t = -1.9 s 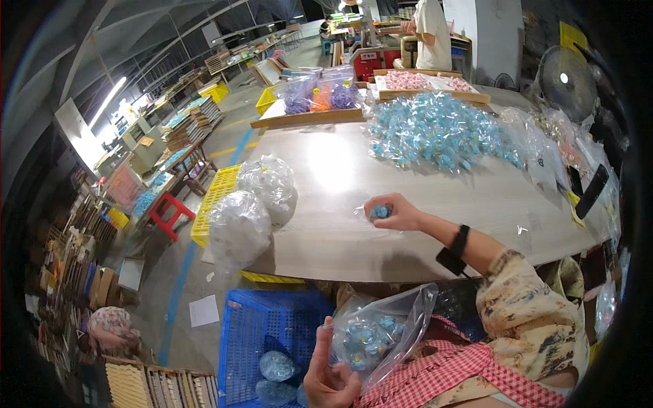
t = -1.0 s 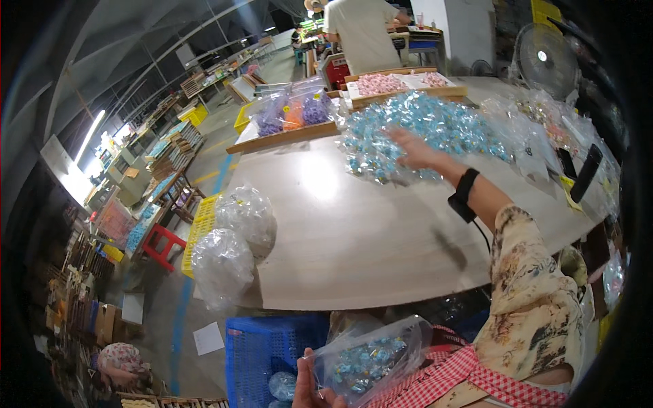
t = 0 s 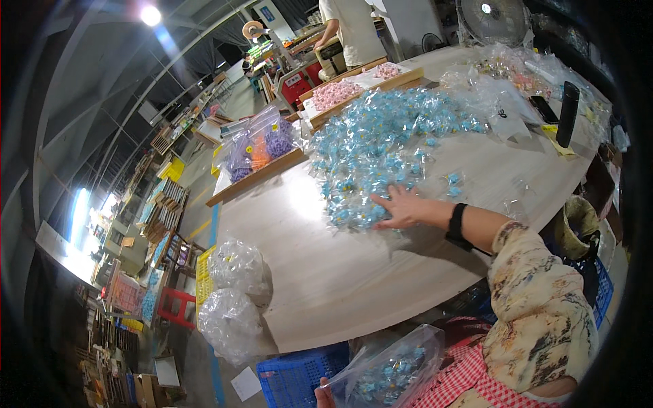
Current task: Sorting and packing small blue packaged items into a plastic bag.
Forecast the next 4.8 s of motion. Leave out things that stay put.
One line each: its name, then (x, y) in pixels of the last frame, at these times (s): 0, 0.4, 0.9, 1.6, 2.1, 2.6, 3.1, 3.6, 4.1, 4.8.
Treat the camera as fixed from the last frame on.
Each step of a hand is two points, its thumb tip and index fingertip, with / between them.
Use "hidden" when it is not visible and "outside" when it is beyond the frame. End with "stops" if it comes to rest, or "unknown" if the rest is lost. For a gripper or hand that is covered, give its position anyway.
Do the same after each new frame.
clear plastic bag of blue items: (388, 373) (388, 374) (393, 374) (398, 370) (398, 365) (399, 365) (385, 382) (384, 382) (383, 377) (385, 376)
handful of wrapped blue items: hidden hidden (490, 182) (454, 132) (425, 148) (432, 124) hidden hidden hidden hidden
handful of wrapped blue items: hidden (421, 188) (443, 193) (443, 193) (443, 193) (443, 193) (443, 193) (443, 193) (428, 197) (429, 193)
left hand: outside/(318, 394) outside/(323, 399) outside/(332, 393) outside/(332, 395) outside/(336, 392) (384, 403)/(337, 377) outside/(334, 392) outside/(322, 397) stops
right hand: (376, 227)/(374, 193) (425, 194)/(411, 175) (482, 195)/(475, 169) (451, 140)/(443, 132) (427, 162)/(418, 145) (426, 136)/(423, 122) (401, 403)/(380, 397) (396, 296)/(388, 295) (426, 208)/(427, 190) (432, 199)/(433, 193)

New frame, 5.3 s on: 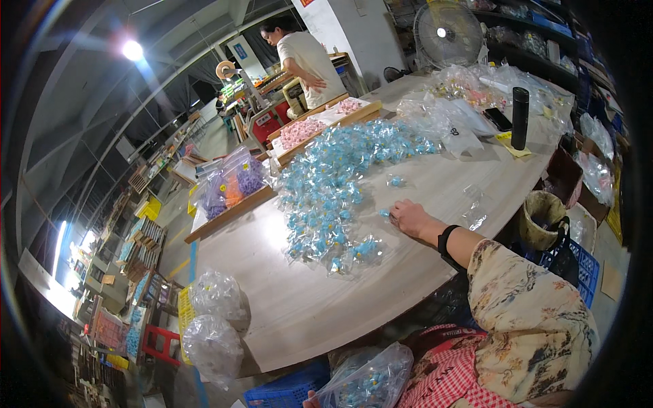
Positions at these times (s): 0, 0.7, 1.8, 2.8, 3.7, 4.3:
clear plastic bag of blue items: (369, 380) (368, 387) (356, 394) (362, 389) (364, 387) (368, 388)
right hand: (391, 220)/(394, 216) (392, 211)/(396, 208) (298, 317)/(280, 309) (371, 260)/(358, 246) (426, 243)/(410, 231) (378, 218)/(379, 193)

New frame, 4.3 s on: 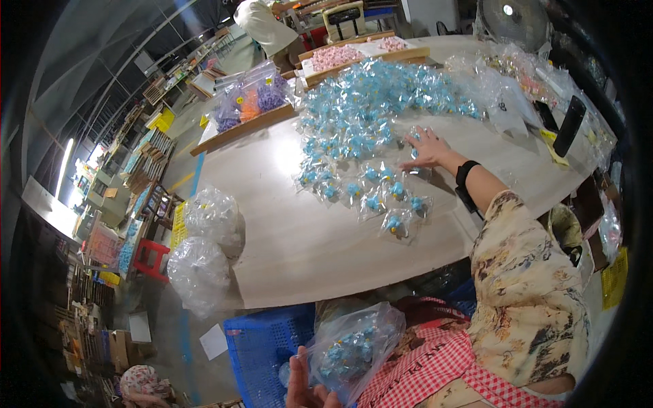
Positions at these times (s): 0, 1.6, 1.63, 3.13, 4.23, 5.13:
clear plastic bag of blue items: (353, 351) (344, 357) (343, 358) (341, 359) (344, 345) (348, 346)
handful of wrapped blue items: (393, 202) (384, 202) (382, 200) (337, 363) hidden hidden
handful of wrapped blue items: hidden hidden hidden hidden (421, 151) (467, 159)
left hand: (333, 393)/(294, 361) (331, 395)/(285, 363) (330, 395)/(285, 364) (327, 387)/(286, 357) stops
right hand: (405, 164)/(411, 138) (385, 231)/(357, 196) (390, 227)/(366, 193) (353, 373)/(326, 370) (413, 166)/(414, 141) (476, 178)/(469, 150)

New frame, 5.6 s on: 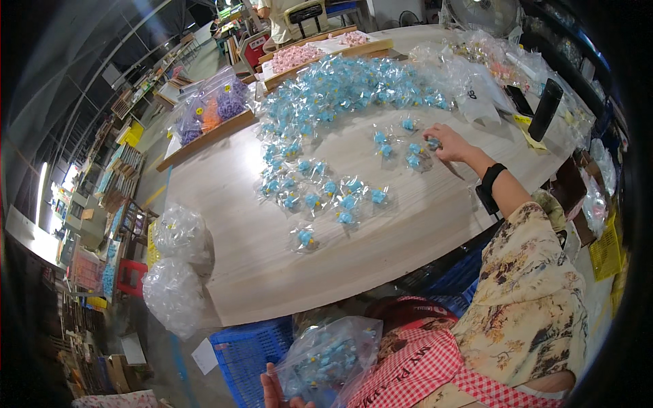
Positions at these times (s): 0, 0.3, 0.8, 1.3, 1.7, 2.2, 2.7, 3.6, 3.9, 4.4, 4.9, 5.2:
clear plastic bag of blue items: (329, 360) (328, 358) (329, 362) (327, 362) (330, 366) (324, 371) hidden hidden (325, 375) stops
handful of wrapped blue items: (431, 145) (421, 115) (412, 144) (409, 169) hidden hidden hidden hidden hidden hidden hidden hidden
handful of wrapped blue items: (383, 144) (383, 144) (383, 144) (383, 144) (383, 144) (389, 144) (395, 144) (378, 153) (330, 370) hidden hidden hidden
handful of wrapped blue items: hidden hidden hidden hidden hidden hidden hidden (284, 219) (284, 219) (284, 219) (324, 190) (326, 194)
right hand: (441, 152)/(425, 136) (428, 124)/(418, 114) (413, 150)/(408, 136) (404, 188)/(399, 176) (340, 386)/(311, 386) (341, 165)/(326, 138) (390, 152)/(388, 143) (376, 142)/(373, 134) (354, 367)/(308, 362) (278, 268)/(245, 233) (319, 202)/(313, 173) (328, 200)/(318, 184)

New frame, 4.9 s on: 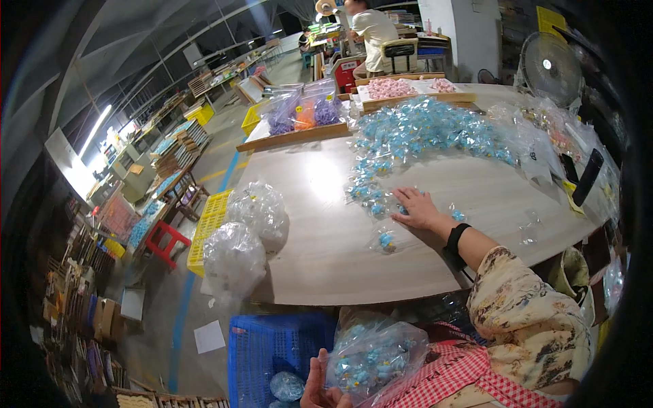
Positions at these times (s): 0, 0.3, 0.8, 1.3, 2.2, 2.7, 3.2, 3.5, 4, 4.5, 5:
clear plastic bag of blue items: (373, 360) (376, 361) (383, 353) (382, 352) (373, 366) (367, 358) (375, 361) (379, 356) (379, 359) (376, 351) (366, 344)
handful of wrapped blue items: (404, 207) (405, 210) (449, 216) (424, 255) hidden hidden hidden hidden hidden hidden hidden
handful of wrapped blue items: hidden hidden hidden hidden (356, 198) (407, 198) (473, 220) (476, 220) (474, 216) (395, 158) (386, 179)
left hand: (350, 393)/(312, 360) (351, 393)/(315, 358) (349, 388)/(320, 356) (349, 390)/(319, 358) (343, 396)/(311, 364) (339, 388)/(304, 355) (334, 398)/(302, 364) (345, 396)/(310, 359) (345, 394)/(312, 363) (345, 389)/(315, 355) (338, 381)/(313, 346)
right hand: (394, 218)/(394, 192) (402, 218)/(397, 202) (439, 219)/(440, 207) (418, 272)/(408, 262) (349, 219)/(338, 190) (404, 215)/(399, 196) (472, 230)/(476, 198) (473, 236)/(476, 203) (465, 224)/(466, 213) (395, 165)/(388, 155) (395, 188)/(381, 175)

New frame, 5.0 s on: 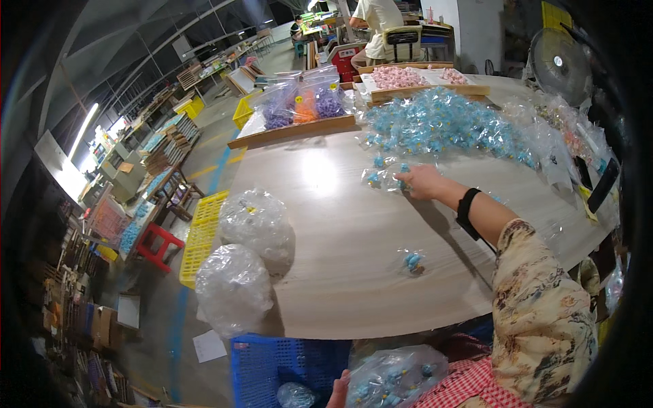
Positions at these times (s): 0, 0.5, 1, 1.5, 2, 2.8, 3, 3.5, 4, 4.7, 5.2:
clear plastic bag of blue items: (394, 378) (410, 394) (414, 395) (411, 397) (392, 400) (399, 392) (401, 389) (400, 395) (408, 393) (401, 391) (402, 388)
handful of wrapped blue items: (402, 181) (429, 193) (448, 175) (435, 381) hidden hidden hidden hidden hidden hidden hidden
handful of wrapped blue items: (473, 211) (473, 211) (473, 211) (473, 211) (473, 211) (460, 166) (423, 168) (420, 183) (434, 228) hidden hidden
left hand: outside/(334, 384) outside/(348, 401) outside outside/(354, 403) outside/(329, 399) unknown
right hand: (412, 191)/(396, 176) (435, 199)/(422, 184) (450, 182)/(442, 163) (437, 389)/(405, 384) outside (451, 176)/(453, 163) (419, 169)/(420, 160) (418, 193)/(412, 176) (434, 231)/(416, 220) (459, 379)/(450, 362) (370, 196)/(357, 167)

